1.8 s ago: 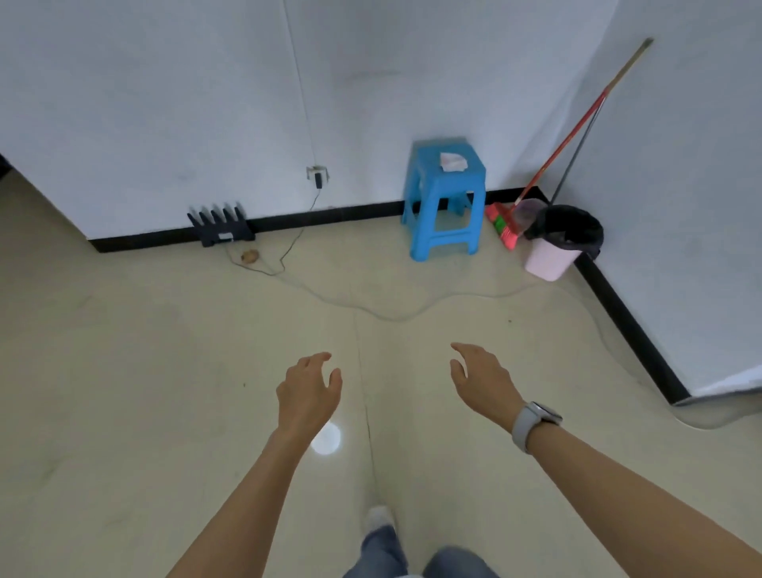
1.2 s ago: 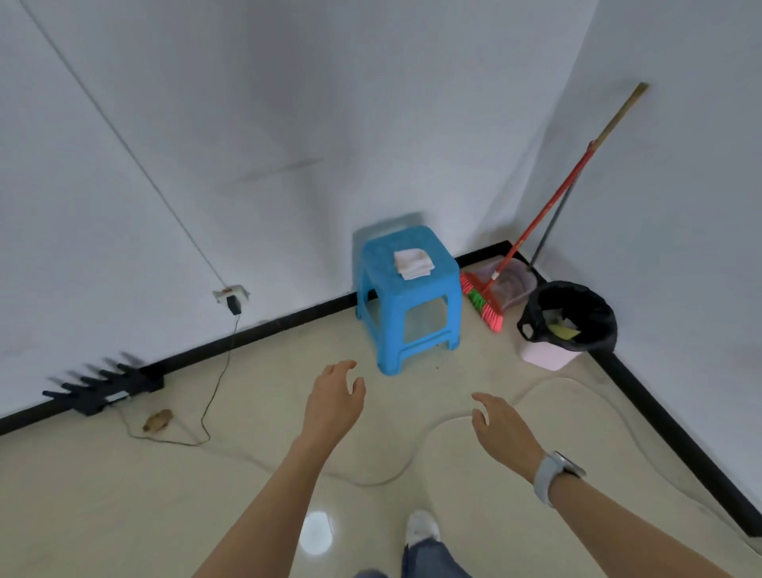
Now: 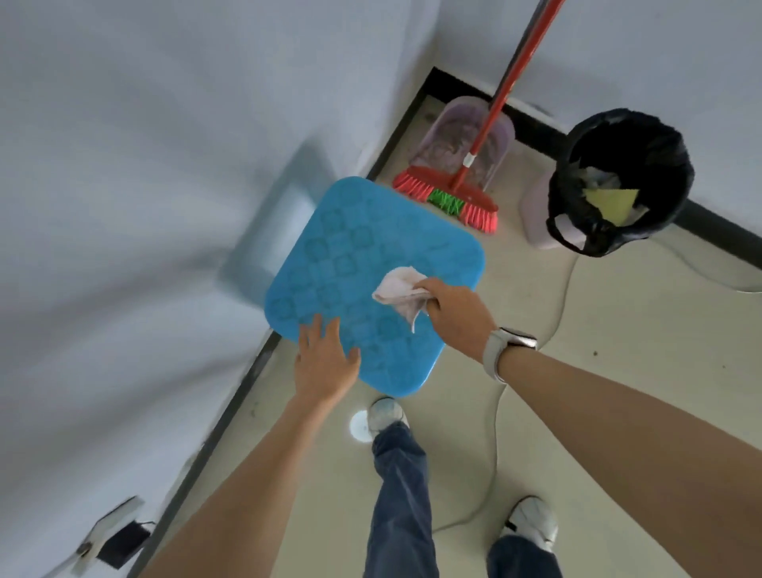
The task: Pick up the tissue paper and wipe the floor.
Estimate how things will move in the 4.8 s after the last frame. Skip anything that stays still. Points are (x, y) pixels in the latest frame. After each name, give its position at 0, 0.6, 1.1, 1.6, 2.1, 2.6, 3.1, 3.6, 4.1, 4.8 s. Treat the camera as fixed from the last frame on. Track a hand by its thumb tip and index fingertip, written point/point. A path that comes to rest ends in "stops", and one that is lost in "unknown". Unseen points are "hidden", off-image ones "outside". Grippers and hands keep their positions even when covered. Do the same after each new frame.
white tissue paper: (402, 293) outside outside hidden hidden outside outside outside outside outside
left hand: (354, 346)/(333, 311) outside outside unknown
right hand: (436, 296)/(420, 285) outside outside unknown

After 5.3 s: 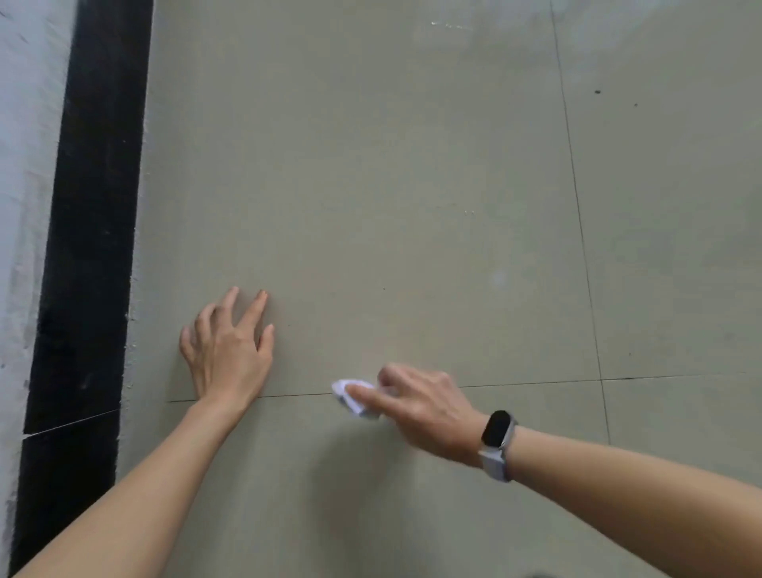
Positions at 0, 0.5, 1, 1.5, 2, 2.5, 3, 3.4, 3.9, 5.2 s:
white tissue paper: (356, 396) (376, 228) (340, 216) (378, 235) (395, 356) (385, 522) hidden hidden outside outside
left hand: (267, 327)/(259, 294) (286, 308)/(246, 245) (263, 309)/(247, 242) (260, 308)/(240, 251) (307, 417)/(288, 364) (304, 403)/(287, 352) unknown
right hand: (397, 401)/(358, 387) (383, 243)/(368, 220) (355, 227)/(330, 215) (403, 243)/(378, 227) (433, 366)/(395, 353) (428, 505)/(378, 508) unknown

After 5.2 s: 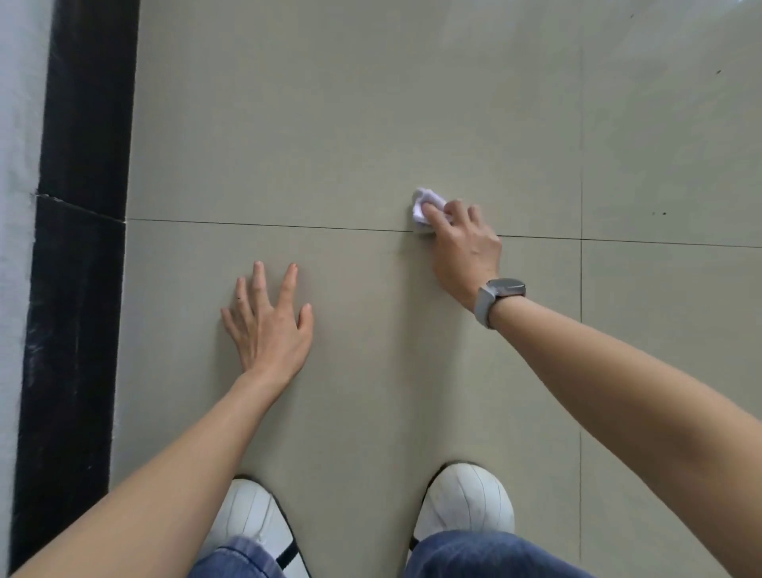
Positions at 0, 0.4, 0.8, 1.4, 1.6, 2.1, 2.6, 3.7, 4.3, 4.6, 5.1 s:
white tissue paper: (427, 206) (358, 301) (316, 390) (285, 386) (369, 332) (391, 411) (431, 310) (363, 108) (492, 76) (419, 109) (364, 175)
left hand: (304, 305)/(288, 264) (281, 309)/(275, 274) (239, 320)/(228, 286) (176, 345)/(159, 314) (268, 332)/(256, 293) (328, 335)/(315, 292) (346, 305)/(331, 258) (333, 222)/(279, 138) stops
right hand: (446, 239)/(427, 210) (382, 295)/(358, 293) (343, 387)/(308, 383) (292, 395)/(273, 396) (397, 340)/(362, 323) (427, 409)/(389, 413) (460, 327)/(436, 305) (361, 129)/(357, 116) (463, 100)/(503, 59) (425, 160)/(417, 128) (385, 213)/(369, 187)

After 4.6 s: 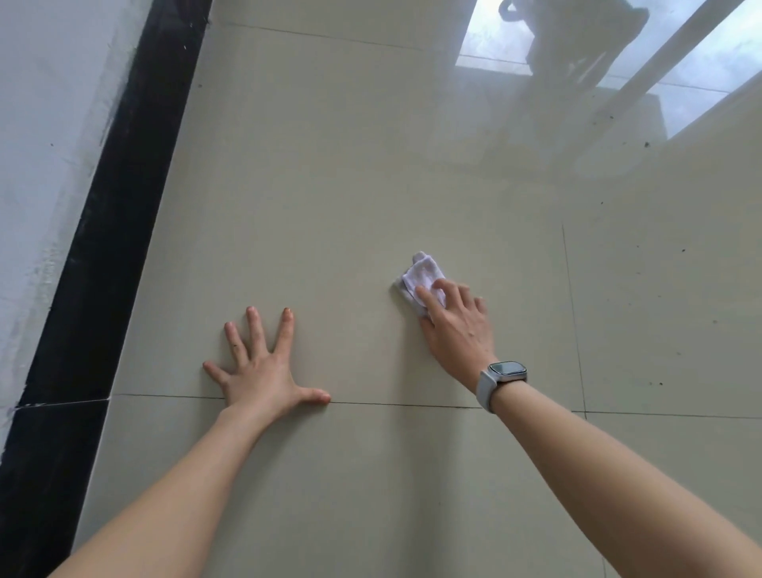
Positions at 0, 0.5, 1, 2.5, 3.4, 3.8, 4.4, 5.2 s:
white tissue paper: (421, 282) (368, 347) (366, 497) (615, 147) (393, 246) (353, 331) (274, 416) outside
left hand: (334, 394)/(285, 307) (334, 394)/(284, 306) (325, 465)/(281, 394) (349, 251)/(292, 233) (388, 501)/(340, 511) (364, 542)/(316, 565) outside outside
right hand: (427, 328)/(419, 299) (389, 387)/(372, 361) (409, 512)/(373, 484) (696, 152)/(590, 139) (428, 271)/(384, 250) (399, 324)/(345, 338) (324, 400)/(265, 418) outside

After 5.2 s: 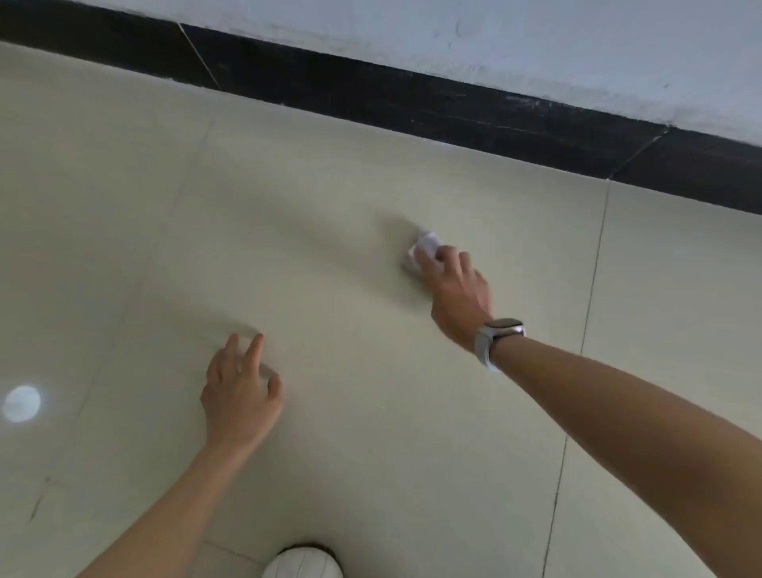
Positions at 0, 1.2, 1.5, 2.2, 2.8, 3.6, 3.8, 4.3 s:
white tissue paper: (424, 253) (356, 318) (420, 511) (537, 455) hidden hidden hidden hidden
left hand: (271, 379)/(256, 339) (220, 410)/(207, 375) (360, 435)/(359, 388) outside/(83, 437) unknown
right hand: (448, 294)/(419, 246) (395, 352)/(341, 331) (472, 503)/(423, 520) (624, 539)/(534, 388) unknown

